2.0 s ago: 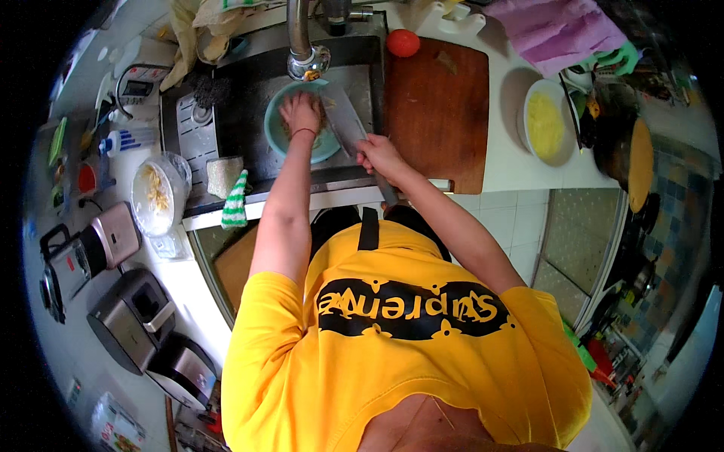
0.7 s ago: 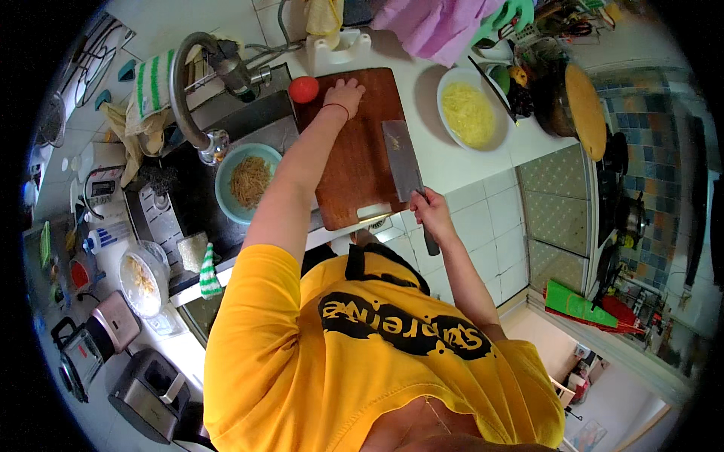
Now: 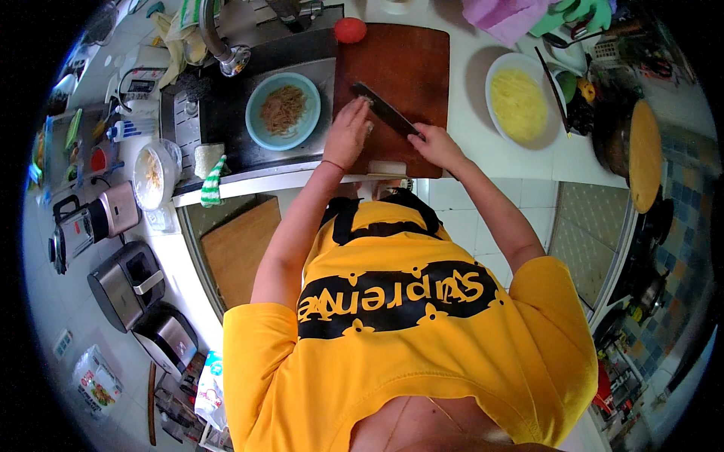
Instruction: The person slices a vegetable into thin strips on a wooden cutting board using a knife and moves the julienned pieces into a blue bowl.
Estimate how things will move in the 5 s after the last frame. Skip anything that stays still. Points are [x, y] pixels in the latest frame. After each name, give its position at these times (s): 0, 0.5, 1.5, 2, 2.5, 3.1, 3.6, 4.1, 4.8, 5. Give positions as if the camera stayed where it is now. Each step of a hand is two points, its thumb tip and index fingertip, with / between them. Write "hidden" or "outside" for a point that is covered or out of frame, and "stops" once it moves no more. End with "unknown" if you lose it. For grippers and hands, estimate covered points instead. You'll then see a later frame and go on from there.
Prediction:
steel cleaver: [387, 114] [410, 109] [378, 133] [369, 119] [371, 129] [366, 124] [368, 105] [354, 115] [359, 116] [364, 113]
left hand: [371, 127]/[368, 106] [355, 115]/[353, 106] [366, 137]/[364, 127] stops
right hand: [410, 136]/[412, 135] [432, 138]/[432, 135] [414, 157]/[415, 153] [397, 143]/[401, 140] [406, 152]/[407, 150] [399, 147]/[404, 149] [390, 133]/[394, 134] [386, 137]/[389, 136] [387, 137]/[391, 138] [392, 138]/[399, 140]

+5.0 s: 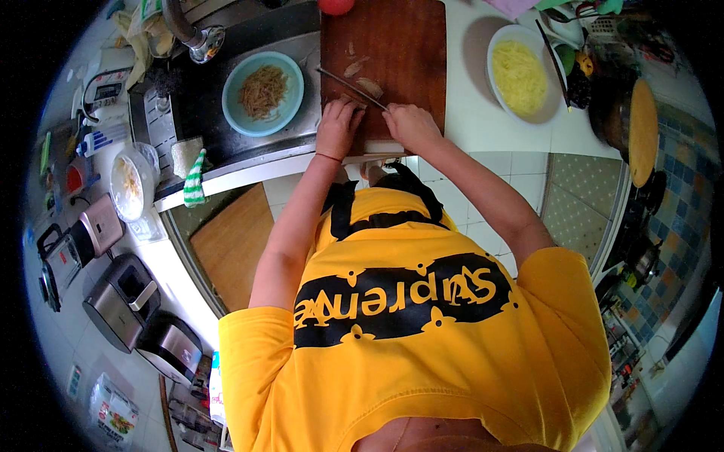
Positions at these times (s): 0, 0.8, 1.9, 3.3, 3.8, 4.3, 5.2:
right hand: [387, 115]/[394, 117] [389, 124]/[392, 124] [374, 104]/[382, 106] [382, 116]/[388, 118] [394, 123]/[400, 124] [387, 110]/[393, 112] [391, 124]/[398, 124]

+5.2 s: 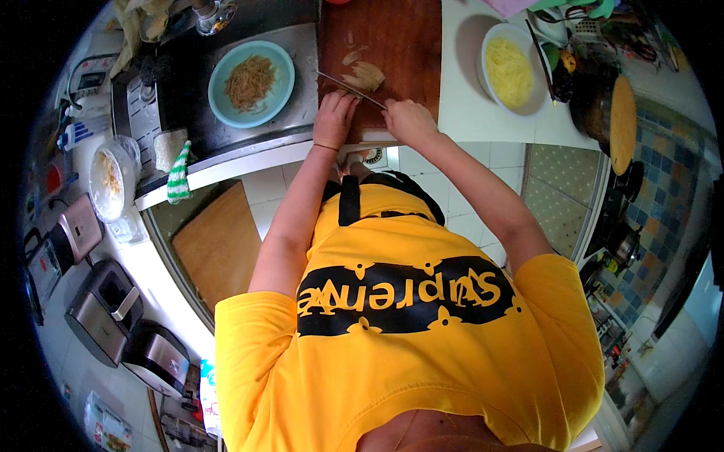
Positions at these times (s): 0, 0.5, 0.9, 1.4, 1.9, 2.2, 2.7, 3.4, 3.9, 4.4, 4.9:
steel cleaver: [355, 92] [352, 67] [350, 92] [349, 79] [341, 88] [353, 78] [340, 88] [355, 92] [349, 65] [351, 91] [355, 69]
right hand: [387, 113]/[392, 113] [375, 97]/[379, 99] [383, 113]/[383, 113] [379, 106]/[386, 108] [370, 104]/[372, 103] [380, 105]/[387, 106] [380, 111]/[382, 111] [391, 114]/[392, 114] [367, 97]/[371, 97] [384, 112]/[388, 110] [373, 102]/[377, 102]

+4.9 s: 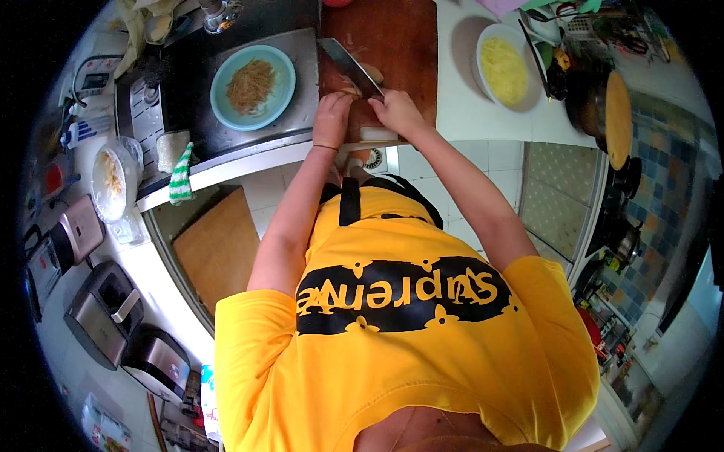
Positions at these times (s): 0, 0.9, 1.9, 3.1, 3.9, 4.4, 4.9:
steel cleaver: [354, 71] [412, 95] [388, 95] [392, 88] [384, 81] [367, 74] [360, 72]
brownish vegetable piece: [351, 93] [369, 80] [359, 80] [363, 82] stops
left hand: [349, 103]/[349, 97] [369, 85]/[366, 71] [360, 101]/[362, 84] [356, 89]/[365, 79] [362, 88]/[364, 79] stops
right hand: [373, 103]/[376, 103] [425, 128]/[429, 121] [411, 126]/[413, 117] [413, 117]/[414, 110] [412, 109]/[411, 104] [398, 100]/[399, 100] [394, 96]/[394, 97]

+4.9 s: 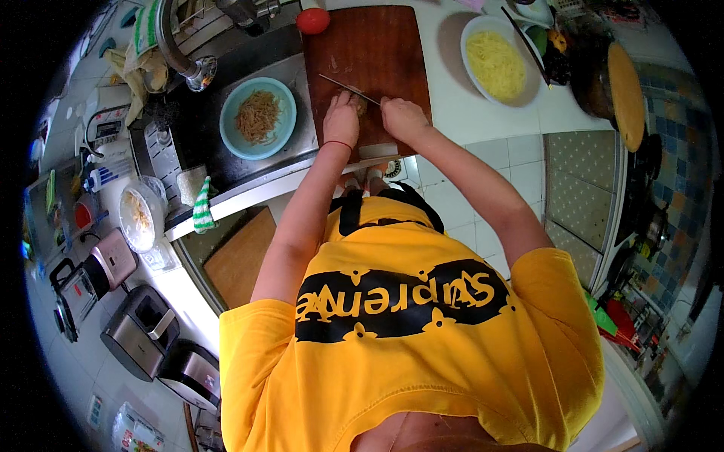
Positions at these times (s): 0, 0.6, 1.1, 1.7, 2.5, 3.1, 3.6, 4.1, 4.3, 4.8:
steel cleaver: [352, 90] [354, 90] [364, 91] [365, 82] [364, 87] [366, 65] [362, 90] [364, 93] [368, 88] [370, 82]
left hand: [357, 105]/[358, 96] [356, 106]/[356, 95] [356, 105]/[356, 93] [355, 105]/[356, 93] [356, 104]/[353, 96] [356, 104]/[354, 93] [358, 112]/[359, 99] [359, 111]/[359, 99] [354, 109]/[356, 99] [344, 93]/[348, 83]
right hand: [389, 109]/[389, 110] [392, 110]/[391, 111] [397, 110]/[400, 111] [395, 103]/[400, 107] [393, 106]/[399, 110] [383, 93]/[389, 97] [392, 109]/[397, 109] [397, 114]/[399, 114] [397, 112]/[401, 115] [393, 105]/[400, 108]

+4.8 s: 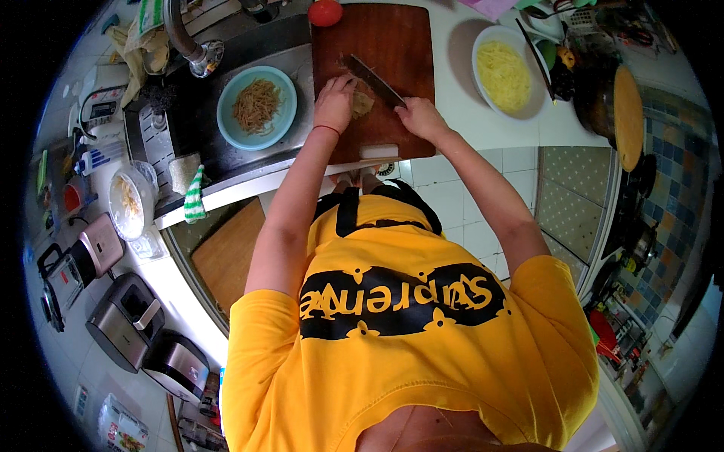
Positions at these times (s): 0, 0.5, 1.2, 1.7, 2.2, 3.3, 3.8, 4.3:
steel cleaver: [377, 82] [376, 84] [374, 82] [372, 96] [360, 82] [358, 96] [365, 96] [356, 78]
left hand: [349, 91]/[354, 81] [347, 93]/[355, 78] [351, 107]/[357, 94] [356, 111]/[362, 97] [357, 110]/[361, 101] [357, 112]/[360, 105] [357, 110]/[360, 100] [360, 109]/[361, 97]
right hand: [398, 108]/[404, 111] [407, 107]/[412, 110] [401, 108]/[406, 112] [402, 120]/[407, 122] [384, 107]/[391, 105] [391, 119]/[393, 119] [396, 119]/[402, 121] [381, 100]/[388, 104]

